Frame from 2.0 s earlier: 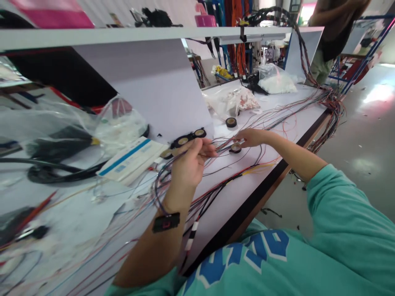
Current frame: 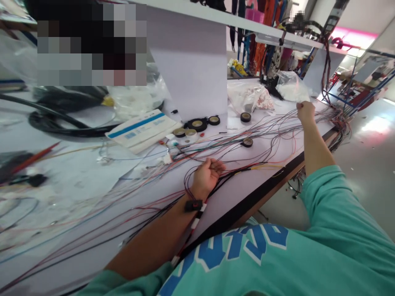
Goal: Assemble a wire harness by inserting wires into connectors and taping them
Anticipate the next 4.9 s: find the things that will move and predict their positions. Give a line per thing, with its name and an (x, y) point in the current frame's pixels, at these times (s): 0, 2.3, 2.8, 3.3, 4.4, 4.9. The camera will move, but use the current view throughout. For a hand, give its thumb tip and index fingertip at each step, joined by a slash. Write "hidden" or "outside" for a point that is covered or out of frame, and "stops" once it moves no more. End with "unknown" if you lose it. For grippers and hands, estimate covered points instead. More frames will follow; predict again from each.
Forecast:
black connector with attached wires: (193, 206) hidden hidden (254, 161) (317, 144) hidden
right hand: (299, 105)/(295, 109) (265, 154)/(258, 153) (263, 138)/(266, 136) (251, 141)/(247, 144) (316, 110)/(318, 113) unknown

